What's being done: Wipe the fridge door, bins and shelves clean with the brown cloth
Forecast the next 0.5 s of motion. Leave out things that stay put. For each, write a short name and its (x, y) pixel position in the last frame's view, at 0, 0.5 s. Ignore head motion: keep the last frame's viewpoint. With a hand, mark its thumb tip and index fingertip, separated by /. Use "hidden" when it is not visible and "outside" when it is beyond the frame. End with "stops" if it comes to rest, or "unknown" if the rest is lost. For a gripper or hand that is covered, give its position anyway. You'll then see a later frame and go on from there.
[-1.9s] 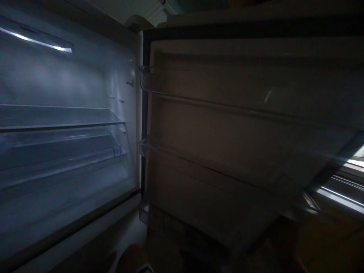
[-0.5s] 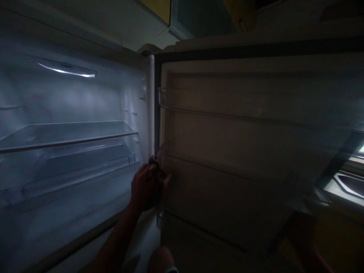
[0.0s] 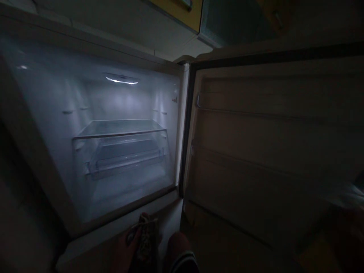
brown patterned cloth: (146, 240) (161, 227)
left hand: (142, 226)/(141, 228) (149, 213)/(153, 203)

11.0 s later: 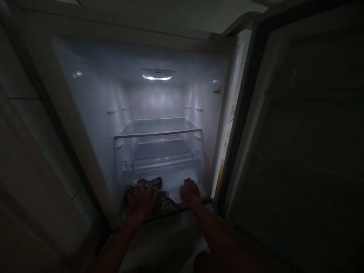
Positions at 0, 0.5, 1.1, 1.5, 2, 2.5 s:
brown patterned cloth: (152, 196) (169, 196) (142, 226) (122, 204) (99, 99) (108, 175)
left hand: (154, 191)/(152, 186) (176, 197)/(173, 191) (139, 217)/(141, 210) (117, 190)/(115, 186) (93, 99)/(65, 83) (112, 176)/(97, 182)

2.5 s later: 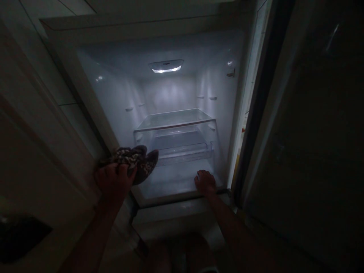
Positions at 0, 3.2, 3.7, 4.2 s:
brown patterned cloth: (132, 163) hidden hidden (175, 173)
right hand: (197, 176)/(198, 175) (195, 177)/(196, 180) (194, 181)/(195, 183) (195, 180)/(196, 183)

